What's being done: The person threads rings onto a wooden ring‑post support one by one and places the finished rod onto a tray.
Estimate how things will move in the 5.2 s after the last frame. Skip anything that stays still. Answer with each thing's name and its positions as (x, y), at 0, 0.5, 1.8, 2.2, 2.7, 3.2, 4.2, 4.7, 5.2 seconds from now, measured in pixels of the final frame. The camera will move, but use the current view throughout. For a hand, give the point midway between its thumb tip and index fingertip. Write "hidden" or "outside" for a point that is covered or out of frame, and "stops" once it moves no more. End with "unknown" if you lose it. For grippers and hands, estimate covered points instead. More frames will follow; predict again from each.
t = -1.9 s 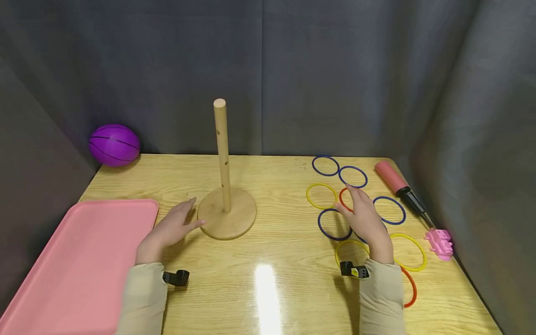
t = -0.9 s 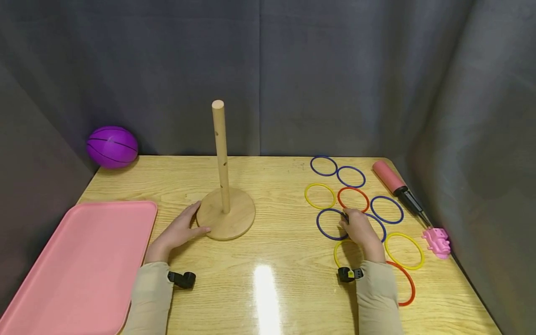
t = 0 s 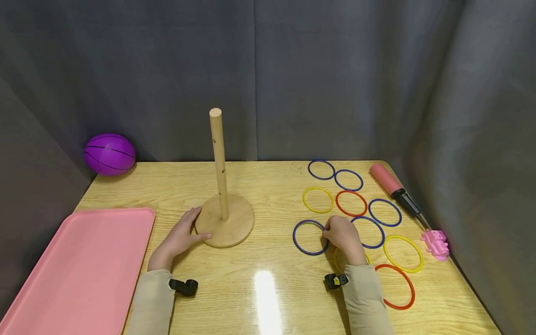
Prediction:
wooden ring post with round base: (224, 201) (228, 205) (249, 220) (252, 222) stops
blue plastic ring: (311, 237) (306, 228) (292, 179) (271, 157) (256, 181) (256, 225) (258, 237) stops
left hand: (212, 217) (215, 221) (233, 234) (236, 237) stops
right hand: (323, 230) (319, 218) (310, 180) (293, 162) (279, 181) (273, 215) (273, 223) (296, 219) (337, 225)

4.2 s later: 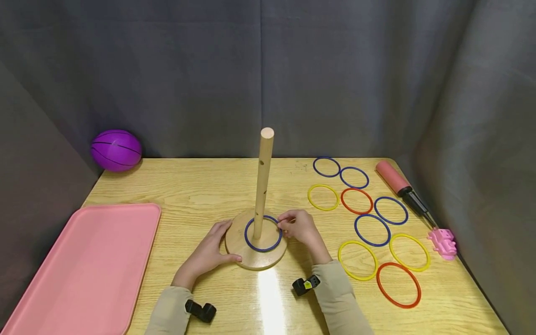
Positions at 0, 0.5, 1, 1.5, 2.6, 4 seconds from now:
yellow plastic ring: (358, 261) (358, 261) (358, 261) (357, 261) (310, 247) (269, 147)
right hand: (278, 220) (301, 216) (342, 223) (360, 237) (322, 231) (293, 155)

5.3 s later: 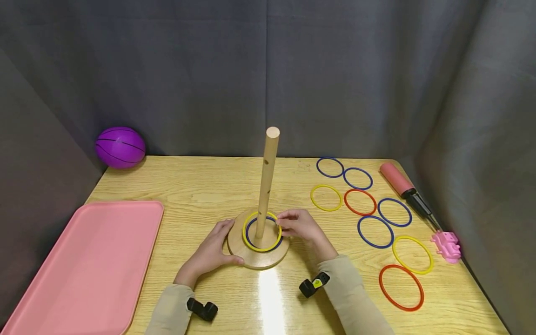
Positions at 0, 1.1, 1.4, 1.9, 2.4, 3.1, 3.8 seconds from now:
yellow plastic ring: (326, 198) (326, 198) (326, 198) (326, 197) (315, 208) (305, 189) (290, 156)
right hand: (277, 218) (302, 200) (318, 187) (327, 186) (321, 195) (314, 178) (300, 149)

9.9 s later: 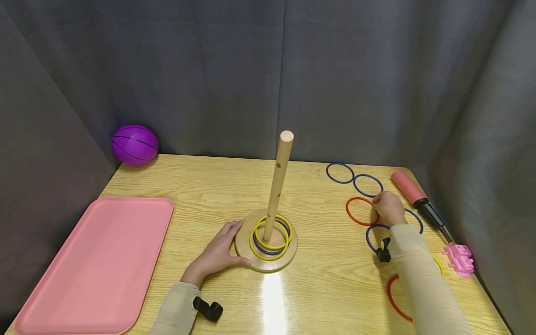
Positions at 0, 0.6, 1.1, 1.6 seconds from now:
red plastic ring: (363, 211) (349, 204) (333, 179) (321, 157)
right hand: (370, 203) (356, 196) (342, 174) (333, 152)

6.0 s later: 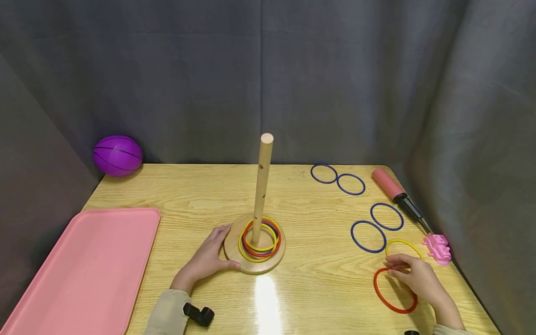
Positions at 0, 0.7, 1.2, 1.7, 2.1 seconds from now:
red plastic ring: (395, 290) (388, 292) (361, 262) (318, 216) (299, 173)
right hand: (380, 262) (382, 267) (364, 241) (329, 200) (313, 164)

